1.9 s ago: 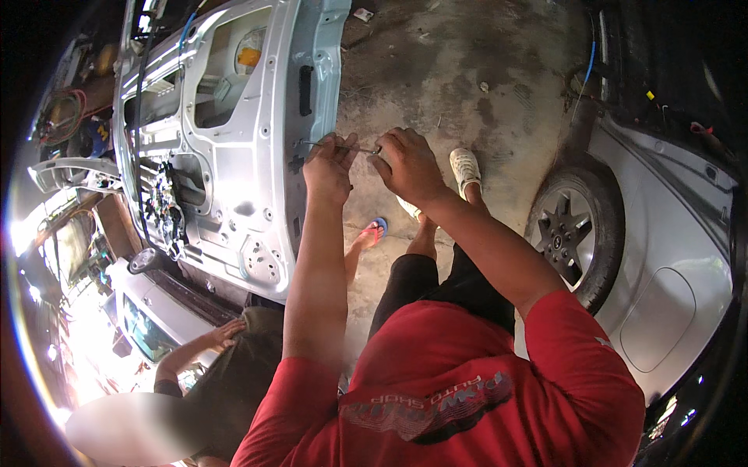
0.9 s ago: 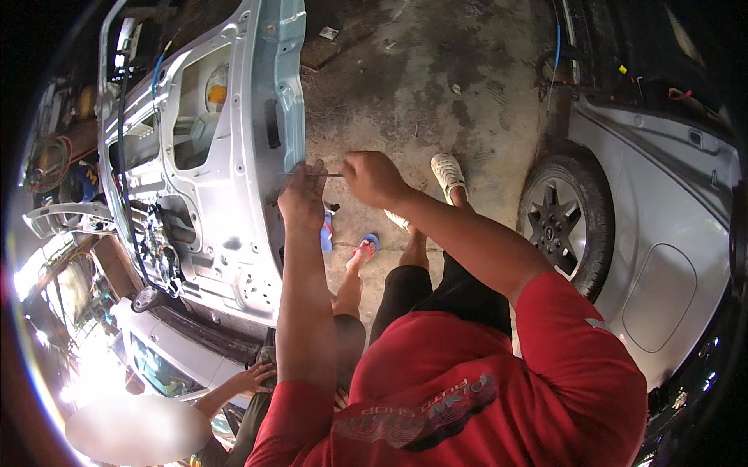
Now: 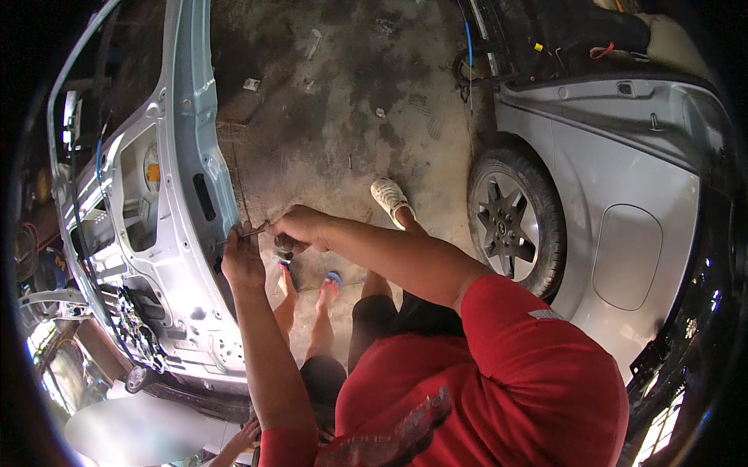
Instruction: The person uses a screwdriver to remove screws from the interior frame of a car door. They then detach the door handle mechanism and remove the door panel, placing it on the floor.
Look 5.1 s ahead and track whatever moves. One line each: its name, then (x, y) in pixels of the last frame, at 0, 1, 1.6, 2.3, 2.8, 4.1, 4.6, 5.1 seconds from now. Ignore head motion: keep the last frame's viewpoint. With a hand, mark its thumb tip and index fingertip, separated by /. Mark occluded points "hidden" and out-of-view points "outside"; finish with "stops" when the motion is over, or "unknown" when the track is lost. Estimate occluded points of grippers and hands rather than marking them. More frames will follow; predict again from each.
L-shaped metal screwdriver key: (257, 231) (259, 257) (255, 264) (236, 267) hidden (259, 227) (262, 230) (266, 228)
left hand: (232, 232)/(238, 226) (261, 287)/(267, 277) (261, 293)/(266, 288) (230, 291)/(242, 296) (212, 181)/(214, 185) (239, 234)/(241, 227) (239, 231)/(244, 223) (239, 228)/(242, 222)
right hand: (269, 230)/(279, 241) (254, 232)/(257, 228) (239, 229)/(239, 230) (234, 233)/(234, 235) (230, 227)/(232, 231) (288, 221)/(281, 214) (287, 226)/(289, 234) (284, 228)/(288, 222)

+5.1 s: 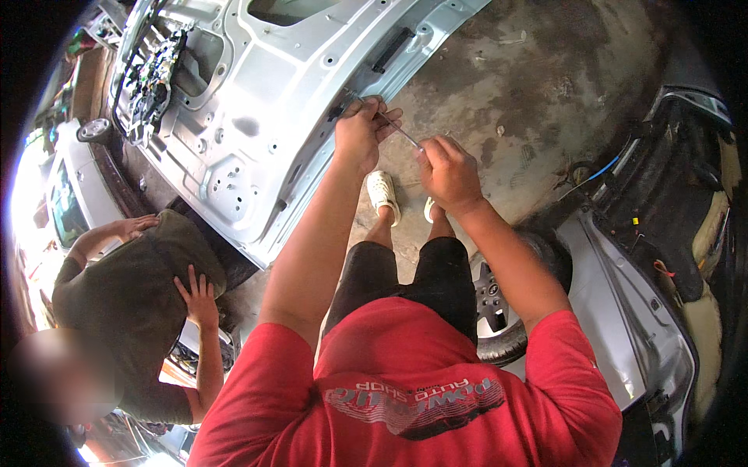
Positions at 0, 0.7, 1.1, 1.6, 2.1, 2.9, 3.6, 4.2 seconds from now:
L-shaped metal screwdriver key: (400, 130) (398, 128) (402, 128) (395, 126) (396, 126) (362, 146) (340, 134) (338, 130)
left hand: (372, 101)/(379, 101) (371, 101)/(379, 102) (370, 100)/(377, 100) (370, 99)/(377, 100) (368, 100)/(375, 99) (332, 164)/(343, 163) (313, 165)/(326, 166) (309, 160)/(315, 171)
right hand: (421, 148)/(426, 147) (422, 142)/(416, 154) (426, 136)/(424, 142) (416, 141)/(416, 149) (417, 144)/(423, 140) (391, 121)/(389, 124) (360, 100)/(360, 100) (357, 97)/(355, 98)

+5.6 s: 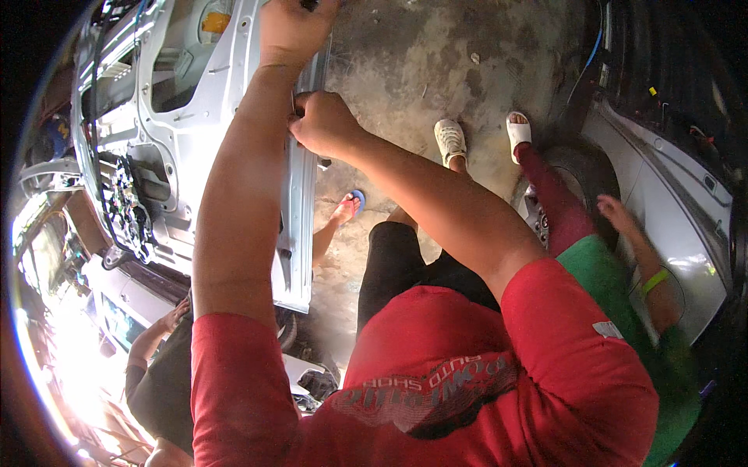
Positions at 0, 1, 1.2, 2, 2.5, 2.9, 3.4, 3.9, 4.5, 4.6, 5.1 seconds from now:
L-shaped metal screwdriver key: hidden (307, 162) (306, 161) (277, 166) (264, 135) (270, 120) (285, 138) (306, 191) (297, 213) (291, 210) (288, 191)
left hand: outside (307, 196)/(318, 193) (305, 195)/(316, 193) (227, 201)/(227, 179) (177, 129)/(200, 94) (173, 92)/(210, 71) (275, 163)/(278, 158) (307, 220)/(311, 215) (299, 242)/(293, 231) (287, 245)/(278, 232) (214, 125)/(213, 104)
right hand: (297, 125)/(296, 118) (301, 118)/(300, 116) (297, 119)/(297, 115) (291, 118)/(289, 121) (288, 107)/(288, 113) (289, 106)/(285, 111) (294, 109)/(292, 115) (298, 156)/(296, 155) (297, 157)/(294, 161) (295, 156)/(293, 160) (291, 152)/(288, 159)

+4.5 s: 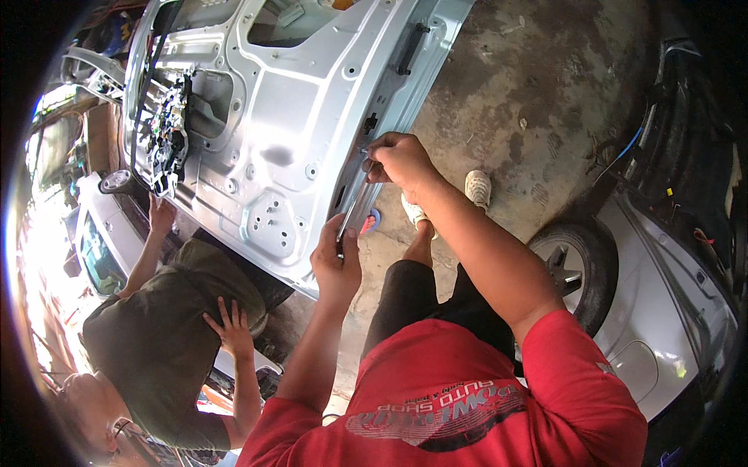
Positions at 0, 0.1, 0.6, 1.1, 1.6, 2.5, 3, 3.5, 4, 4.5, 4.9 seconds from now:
L-shaped metal screwdriver key: (354, 203) (352, 198) (362, 177) (374, 153) (361, 193) (353, 182) (360, 188) (359, 186) (356, 169) (345, 182) (365, 148)
left hand: (347, 231)/(343, 219) (339, 228)/(331, 213) (368, 81)/(360, 63) (377, 111)/(376, 100) (355, 231)/(356, 225) (319, 227)/(319, 206) (354, 232)/(338, 210) (362, 211)/(357, 215) (331, 219)/(326, 215) (341, 209)/(330, 212) (363, 172)/(356, 173)
right hand: (373, 152)/(369, 154) (373, 151)/(369, 153) (370, 145)/(364, 150) (370, 148)/(368, 156) (371, 158)/(370, 158) (373, 158)/(375, 155) (371, 154)/(366, 160) (364, 152)/(357, 159) (351, 152)/(345, 163) (360, 154)/(361, 166) (381, 112)/(378, 119)

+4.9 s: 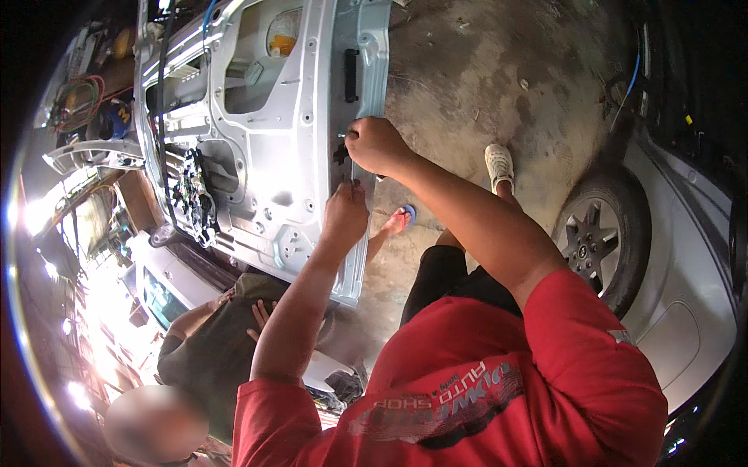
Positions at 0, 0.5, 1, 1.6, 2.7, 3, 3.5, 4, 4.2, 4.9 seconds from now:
L-shaped metal screwdriver key: (352, 169) (352, 169) (347, 161) (346, 156) (354, 137) (356, 131) (360, 172) (354, 175) (348, 167) (349, 162)
left hand: (357, 189)/(355, 190) (368, 186)/(354, 193) (341, 180)/(333, 175) (327, 176)/(329, 162) (372, 38)/(338, 15) (327, 115)/(326, 104) (355, 207)/(357, 215) (354, 213)/(357, 206) (340, 212)/(334, 192) (337, 187)/(338, 162)
right hand: (352, 136)/(355, 141) (353, 133)/(359, 139) (354, 135)/(356, 144) (357, 129)/(359, 137) (353, 133)/(362, 125) (366, 138)/(363, 131) (362, 130)/(360, 128) (356, 130)/(356, 126) (352, 128)/(350, 126) (356, 126)/(356, 123)

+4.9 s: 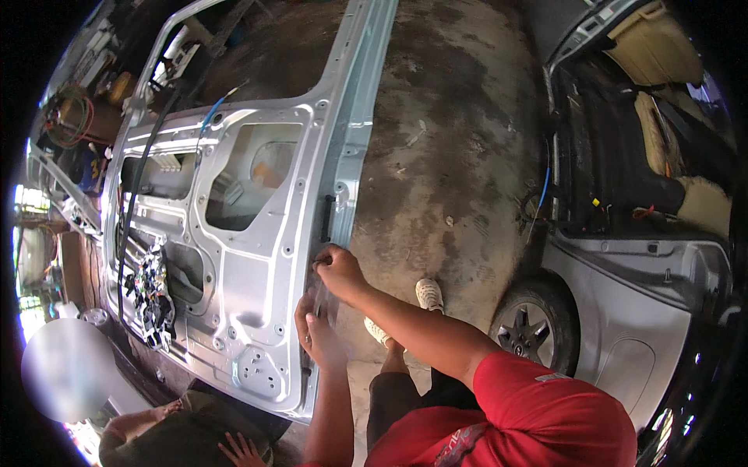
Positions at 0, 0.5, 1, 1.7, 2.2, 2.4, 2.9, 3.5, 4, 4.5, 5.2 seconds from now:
L-shaped metal screwdriver key: (318, 292) (328, 275) (322, 246) (341, 270) (388, 446) (400, 446) outside outside outside (355, 446) (381, 448)
left hand: (312, 312)/(310, 291) (310, 275)/(326, 279) (325, 235)/(330, 243) (326, 281)/(328, 269) (392, 449)/(390, 450) (406, 451)/(406, 451) outside outside outside (364, 447)/(365, 446) (391, 453)/(394, 454)
right hand: (323, 261)/(322, 259) (324, 259)/(320, 258) (324, 250)/(313, 256) (345, 255)/(342, 264) (541, 315)/(548, 317) (541, 289)/(546, 293) (508, 342)/(509, 335) (516, 331)/(520, 324) (528, 329)/(531, 323) (506, 274)/(510, 275) (445, 231)/(448, 223)

